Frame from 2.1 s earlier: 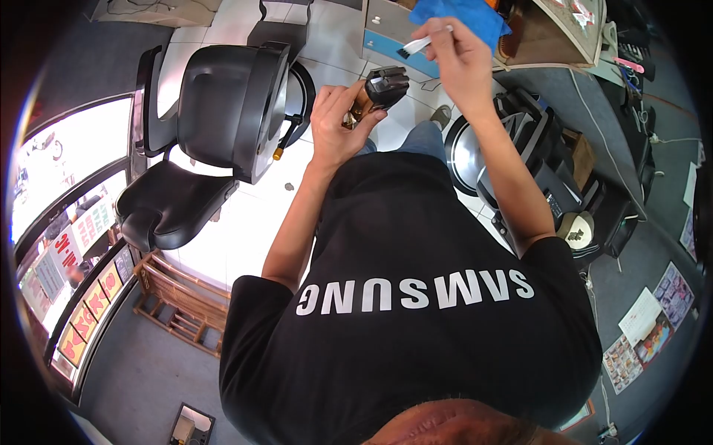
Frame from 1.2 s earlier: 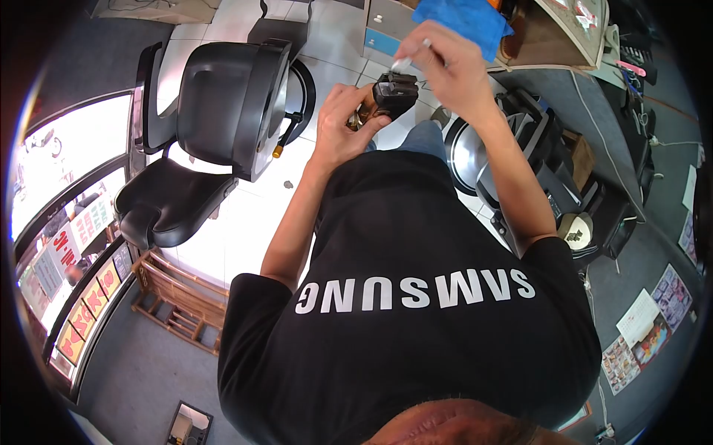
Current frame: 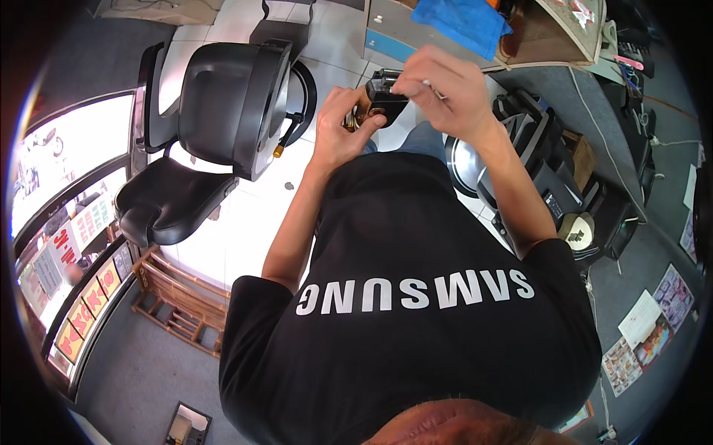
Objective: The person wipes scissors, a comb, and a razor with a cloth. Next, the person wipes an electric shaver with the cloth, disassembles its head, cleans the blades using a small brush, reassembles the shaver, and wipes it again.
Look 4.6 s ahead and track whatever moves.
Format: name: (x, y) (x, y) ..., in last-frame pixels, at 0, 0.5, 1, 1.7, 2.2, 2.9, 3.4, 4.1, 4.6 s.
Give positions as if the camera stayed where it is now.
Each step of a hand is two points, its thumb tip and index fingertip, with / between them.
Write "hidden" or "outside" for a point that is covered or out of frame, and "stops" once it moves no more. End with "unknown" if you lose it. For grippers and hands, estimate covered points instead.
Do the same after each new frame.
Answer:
black and gold electric shaver: (383, 99) (385, 99) (384, 96) (382, 94) (375, 96) (371, 96) (379, 96) (386, 97) (373, 80)
small white cleaning brush: (428, 86) (400, 54) (396, 60) (421, 50) (413, 52) (413, 49) (417, 37) (411, 43) (389, 67)
gold shaver foil head cap: (351, 119) (351, 123) (351, 118) (347, 111) hidden hidden (346, 109) (350, 110) (347, 104)
left hand: (384, 122)/(373, 94) (386, 122)/(371, 100) (385, 119)/(371, 91) (383, 112)/(371, 91) (355, 103)/(375, 97) (353, 103)/(371, 98) (373, 111)/(376, 95) (382, 113)/(370, 110) (378, 94)/(362, 79)
right hand: (405, 79)/(400, 81) (407, 33)/(399, 43) (389, 52)/(393, 50) (431, 23)/(418, 38) (429, 33)/(410, 45) (430, 28)/(408, 41) (427, 10)/(411, 30) (416, 11)/(410, 37) (393, 76)/(390, 68)

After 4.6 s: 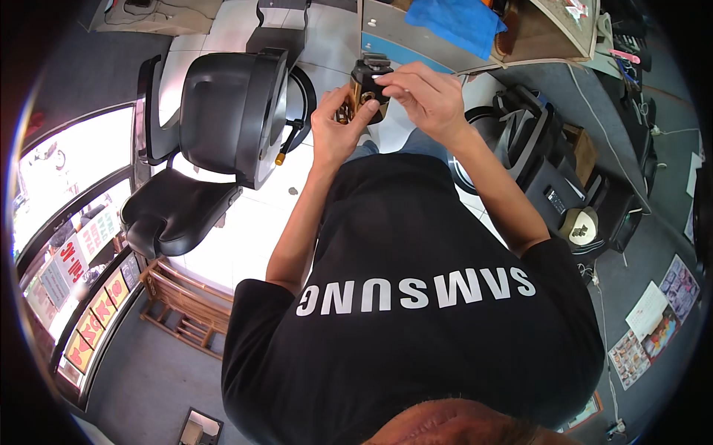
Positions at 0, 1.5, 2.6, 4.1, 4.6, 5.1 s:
black and gold electric shaver: (369, 89) (349, 94) (322, 65) (334, 54) (335, 48) (337, 45)
small white cleaning brush: (383, 77) (425, 14) (352, 105) (363, 91) (367, 84) (369, 83)
gold shaver foil head cap: (344, 113) hidden (337, 100) (347, 94) (349, 90) (351, 85)
left hand: (375, 103)/(358, 87) (348, 101)/(348, 100) (304, 66)/(329, 67) (322, 60)/(341, 58) (312, 53)/(345, 52) (316, 49)/(348, 50)
right hand: (388, 86)/(385, 79) (425, 18)/(424, 13) (354, 112)/(356, 104) (364, 99)/(362, 89) (369, 92)/(366, 81) (366, 95)/(363, 83)

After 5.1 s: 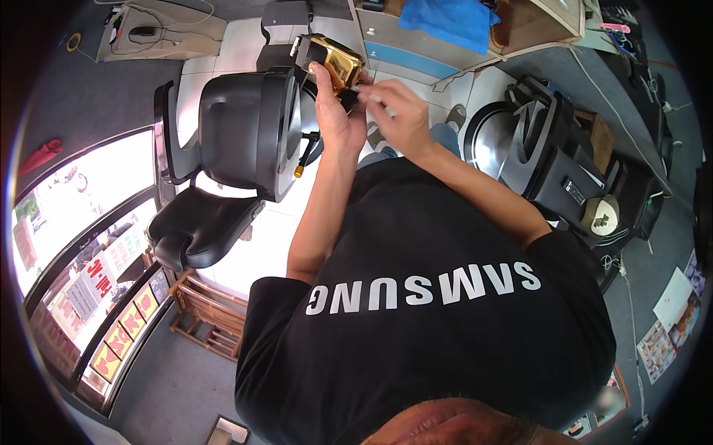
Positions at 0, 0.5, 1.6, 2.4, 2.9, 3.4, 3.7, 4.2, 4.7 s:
black and gold electric shaver: (331, 61) (340, 62) (412, 86) (475, 46) (500, 51) (468, 44) (424, 35) (400, 23) (384, 30)
small white cleaning brush: (364, 93) (408, 82) hidden hidden hidden hidden hidden hidden hidden
gold shaver foil head cap: (349, 98) (310, 85) (392, 52) (450, 28) (432, 25) (416, 23) (409, 22) (383, 7) (377, 12)
blue cloth: (448, 17) (448, 17) (448, 17) (448, 17) (448, 17) (448, 17) (448, 17) (450, 10) (489, 34)
left hand: (311, 68)/(342, 64) (334, 71)/(346, 67) (374, 25)/(399, 18) (453, 5)/(451, 19) (496, 28)/(486, 32) (460, 12)/(450, 14) (428, 12)/(415, 22) (391, 3)/(396, 6) (377, 13)/(387, 22)
right hand: (363, 106)/(358, 95) (412, 63)/(399, 71) (417, 74)/(403, 84) (471, 54)/(482, 40) (489, 60)/(498, 53) (456, 50)/(471, 36) (419, 48)/(438, 34) (439, 35)/(447, 22) (526, 36)/(519, 34)

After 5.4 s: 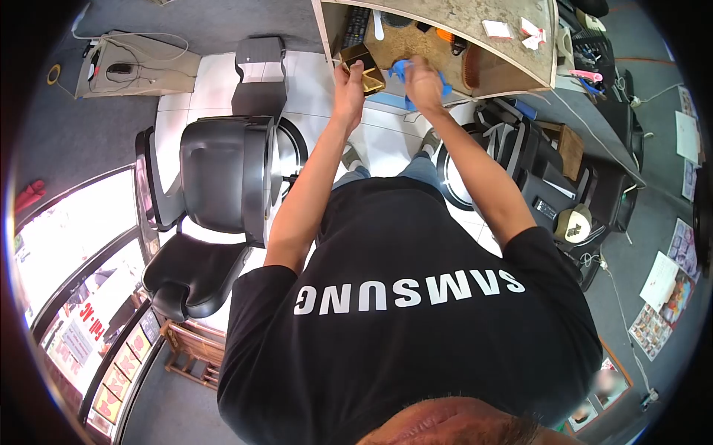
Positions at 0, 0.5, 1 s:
black and gold electric shaver: (364, 71) (369, 101) (358, 109)
gold shaver foil head cap: (354, 55) (365, 81) (351, 87)
blue cloth: (419, 82) (403, 106) (394, 103)
left hand: (359, 62)/(356, 62) (375, 101)/(366, 87) (348, 99)/(366, 96)
right hand: (405, 66)/(413, 65) (415, 85)/(415, 87) (400, 55)/(405, 62)

